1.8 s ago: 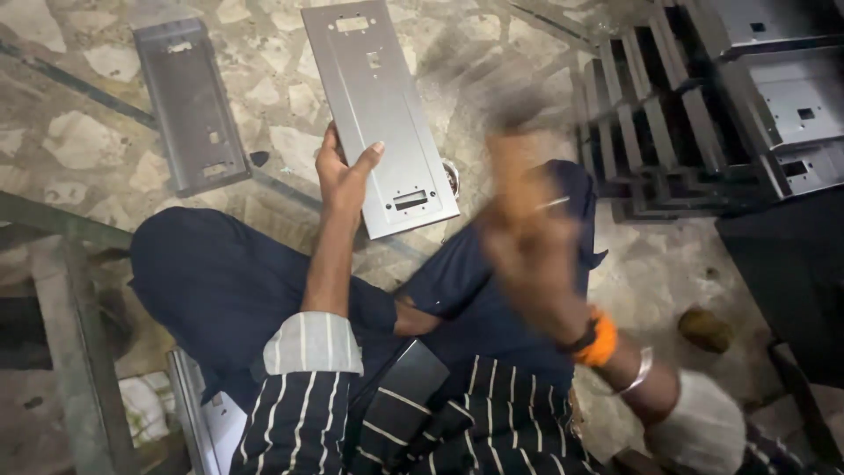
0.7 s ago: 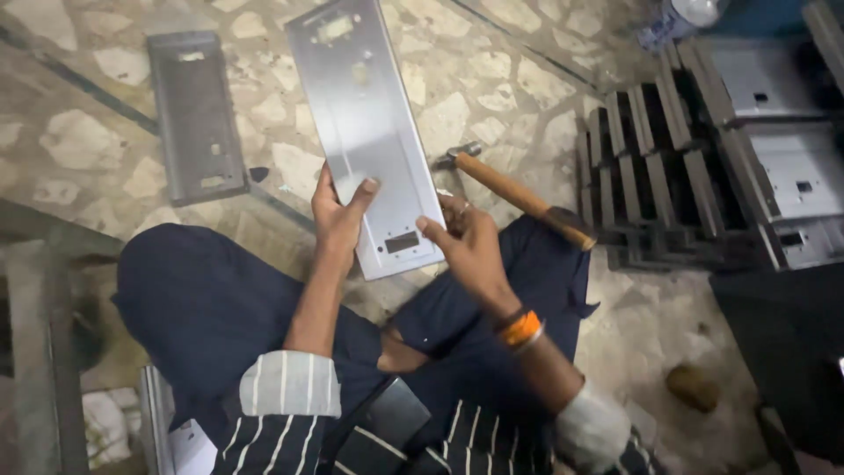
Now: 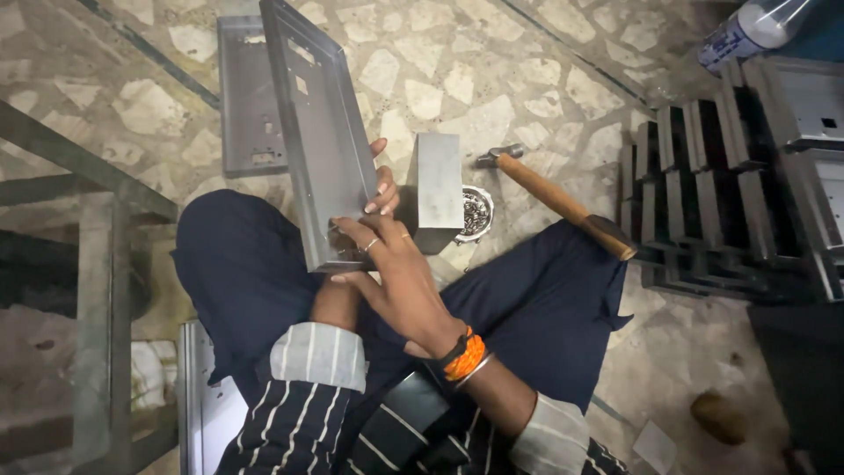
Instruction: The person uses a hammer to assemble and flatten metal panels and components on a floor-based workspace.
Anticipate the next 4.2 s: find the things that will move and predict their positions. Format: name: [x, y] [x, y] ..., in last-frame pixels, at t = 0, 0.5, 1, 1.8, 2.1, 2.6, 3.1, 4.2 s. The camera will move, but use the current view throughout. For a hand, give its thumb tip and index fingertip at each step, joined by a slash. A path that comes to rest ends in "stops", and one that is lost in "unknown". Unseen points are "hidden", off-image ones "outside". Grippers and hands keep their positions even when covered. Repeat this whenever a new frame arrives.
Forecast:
silver metal panel with cutouts: [320, 135] [331, 139] [404, 114] [470, 138] [468, 134] [329, 138] [342, 144] [358, 153]
left hand: [344, 169]/[384, 142] [346, 166]/[393, 146] [380, 150]/[396, 148] [457, 201]/[456, 150] [406, 141]/[428, 112] [347, 169]/[384, 144] [349, 175]/[385, 152] [357, 188]/[401, 163]
right hand: [340, 278]/[338, 219] [347, 285]/[345, 229] [452, 147]/[444, 123] [518, 241]/[475, 225] [507, 224]/[477, 202] [486, 211]/[487, 208] [464, 222]/[466, 206] [493, 178]/[496, 172]

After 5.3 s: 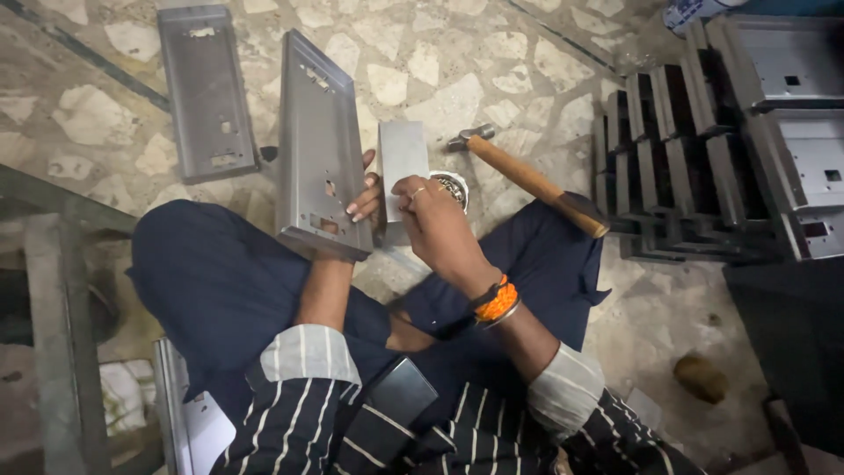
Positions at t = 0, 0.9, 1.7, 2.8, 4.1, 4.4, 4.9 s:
silver metal panel with cutouts: [323, 145] [324, 145] [301, 136] [394, 111] [397, 112] [397, 106] [396, 104]
wooden-handled hammer: [527, 178] [527, 178] [527, 178] [527, 178] [527, 178] [526, 175] [512, 149]
left hand: [332, 169]/[372, 153] [334, 169]/[374, 151] [312, 169]/[361, 131] [394, 140]/[368, 97] stops
right hand: [406, 214]/[397, 195] [441, 204]/[451, 169] [426, 214]/[423, 184] [439, 220]/[445, 196] [451, 217]/[447, 202] [492, 173]/[506, 159] [508, 168]/[515, 152]

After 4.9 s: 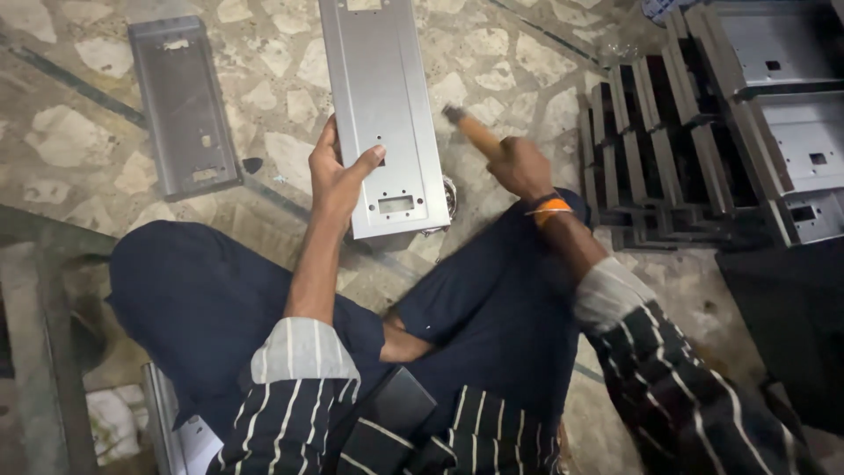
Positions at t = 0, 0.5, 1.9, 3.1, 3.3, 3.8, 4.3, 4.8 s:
silver metal panel with cutouts: [382, 111] [386, 109] [387, 111] [389, 115] [392, 114] [387, 114] [386, 108] [302, 98]
wooden-handled hammer: [498, 152] [477, 249] [462, 255] [454, 220] [657, 134] [498, 179] [519, 174] [516, 177]
left hand: [381, 152]/[355, 110] [385, 148]/[362, 109] [386, 148]/[364, 112] [390, 150]/[370, 117] [389, 151]/[366, 115] [385, 149]/[361, 114] [385, 147]/[359, 110] [294, 138]/[329, 117]
right hand: [496, 170]/[502, 155] [476, 280]/[490, 257] [468, 283]/[482, 263] [453, 262]/[483, 259] [563, 215]/[560, 213] [486, 211]/[506, 212] [487, 174]/[494, 157] [459, 134]/[425, 138]

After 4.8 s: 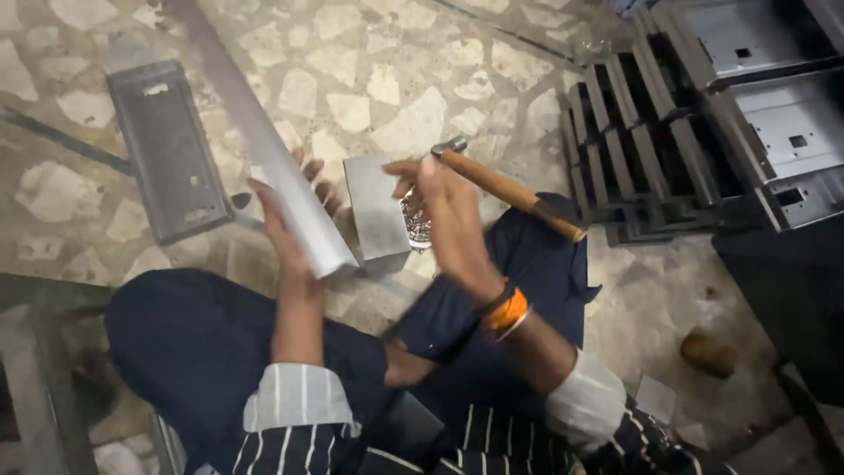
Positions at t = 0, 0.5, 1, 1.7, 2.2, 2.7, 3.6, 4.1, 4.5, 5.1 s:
silver metal panel with cutouts: [264, 142] [252, 190] [273, 179] stops
small metal rivet: hidden hidden hidden hidden hidden [380, 264] [361, 250] stops
left hand: [261, 185]/[296, 156] [280, 201]/[305, 170] [295, 216]/[331, 178] [298, 220]/[336, 184] unknown
right hand: [420, 168]/[390, 173] [419, 224]/[421, 209] [407, 222]/[406, 196] [415, 213]/[410, 202] [421, 196]/[421, 195] [383, 265]/[387, 262] [429, 279]/[432, 268] [418, 248]/[420, 251] [393, 248]/[382, 243] [390, 253]/[376, 226]

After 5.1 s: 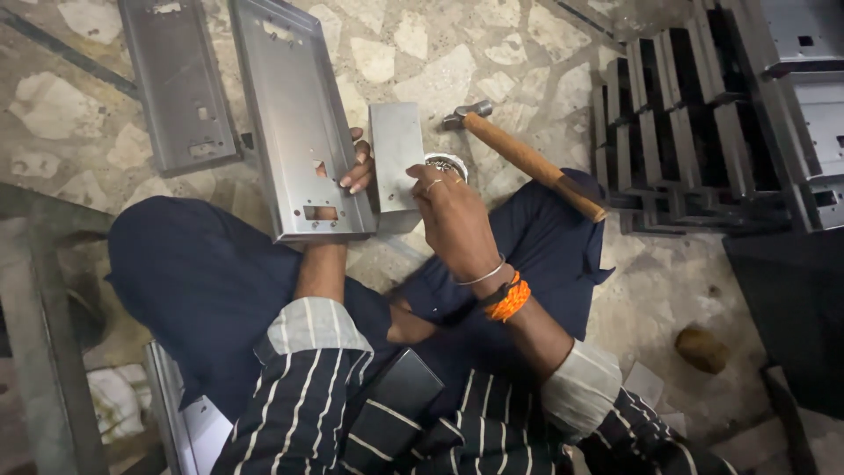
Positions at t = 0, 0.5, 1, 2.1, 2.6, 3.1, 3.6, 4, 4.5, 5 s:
silver metal panel with cutouts: [302, 116] [373, 103] [399, 107] [399, 111] [400, 111] [398, 112] stops
wooden-handled hammer: [525, 157] [525, 157] [525, 157] [525, 157] [525, 157] [525, 157] [525, 157] [525, 152] [518, 111] [480, 225]
left hand: [323, 155]/[358, 131] [362, 109]/[353, 97] [390, 124]/[372, 95] [394, 129]/[370, 95] [395, 130]/[372, 95] [396, 130]/[372, 94] [390, 130]/[362, 97] [386, 132]/[365, 103] [389, 132]/[368, 105] [393, 133]/[379, 112]
right hand: [418, 203]/[409, 173] [449, 196]/[441, 188] [441, 211]/[448, 192] [442, 211]/[447, 193] [443, 211]/[448, 192] [443, 211]/[447, 191] [443, 209]/[444, 190] [476, 154]/[486, 143] [517, 134]/[531, 117] [486, 272]/[499, 243]

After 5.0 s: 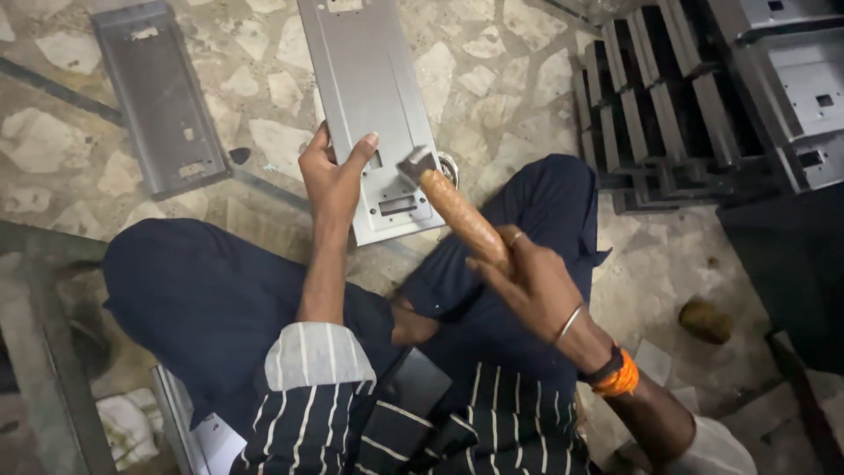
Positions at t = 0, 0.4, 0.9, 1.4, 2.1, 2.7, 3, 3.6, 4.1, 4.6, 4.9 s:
silver metal panel with cutouts: [371, 115] [371, 115] [371, 111] [369, 112] [364, 110] [373, 113] [371, 114] [369, 114] [364, 110] [368, 101] [277, 114]
wooden-handled hammer: [468, 222] [463, 219] [455, 229] [460, 205] [569, 111] [653, 92] [436, 230] [457, 214] [494, 137] [529, 136] [529, 136]
left hand: [373, 139]/[357, 120] [373, 138]/[357, 120] [374, 136]/[354, 116] [370, 138]/[355, 120] [366, 137]/[350, 121] [371, 138]/[355, 121] [369, 134]/[353, 116] [369, 134]/[352, 117] [369, 134]/[351, 117] [362, 129]/[353, 126] [301, 153]/[334, 124]
right hand: [476, 268]/[486, 239] [470, 260]/[489, 240] [459, 272]/[474, 247] [468, 250]/[487, 230] [520, 201]/[546, 176] [557, 181]/[576, 167] [447, 269]/[469, 249] [468, 255]/[486, 246] [487, 153]/[497, 140] [426, 135]/[426, 153] [424, 111]/[421, 117]

